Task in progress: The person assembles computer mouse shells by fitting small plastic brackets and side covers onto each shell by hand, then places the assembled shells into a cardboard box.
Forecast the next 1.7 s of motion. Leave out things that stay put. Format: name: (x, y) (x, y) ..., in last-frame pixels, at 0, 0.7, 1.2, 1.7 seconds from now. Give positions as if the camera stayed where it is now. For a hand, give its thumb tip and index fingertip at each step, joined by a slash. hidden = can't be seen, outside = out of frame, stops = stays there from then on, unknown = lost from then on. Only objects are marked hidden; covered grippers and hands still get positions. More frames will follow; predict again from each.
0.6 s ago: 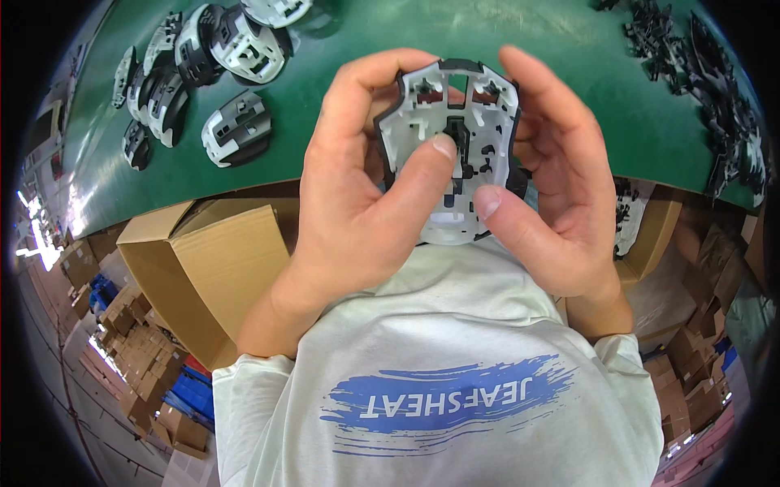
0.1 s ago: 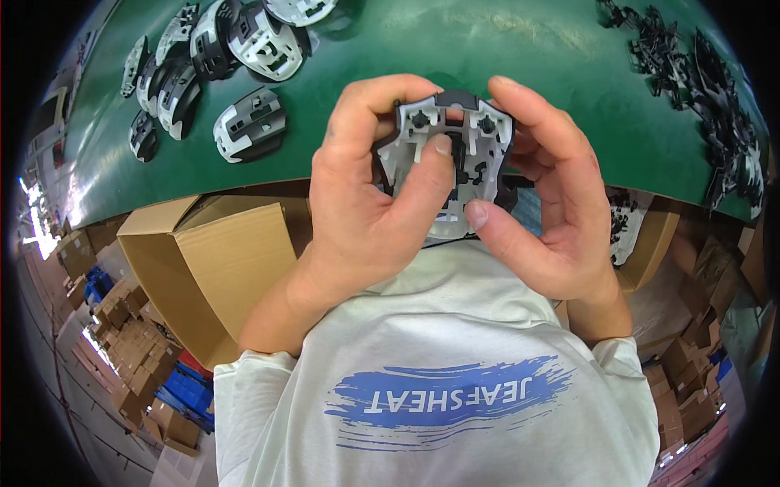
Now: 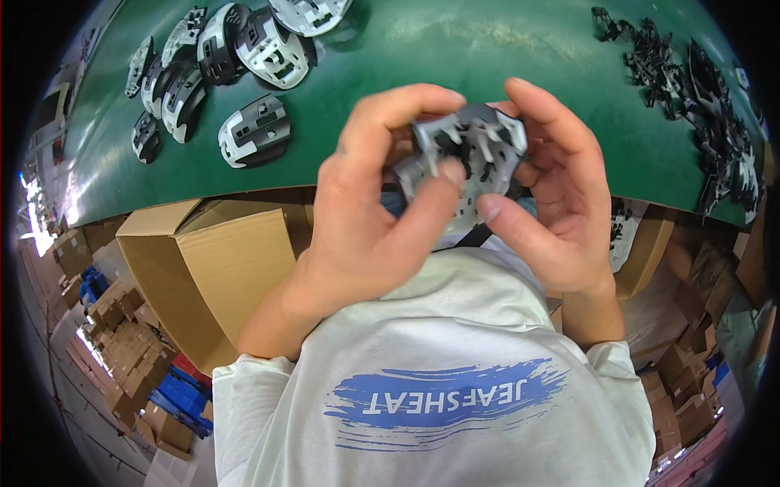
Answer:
black and gray mouse shell: (463, 164) (448, 165) (212, 281) (271, 281)
left hand: (454, 177)/(445, 90) (431, 282)/(380, 112) (222, 284)/(209, 284) (283, 284)/(268, 285)
right hand: (490, 207)/(511, 86) (442, 172)/(471, 30) (449, 37)/outside (464, 37)/outside

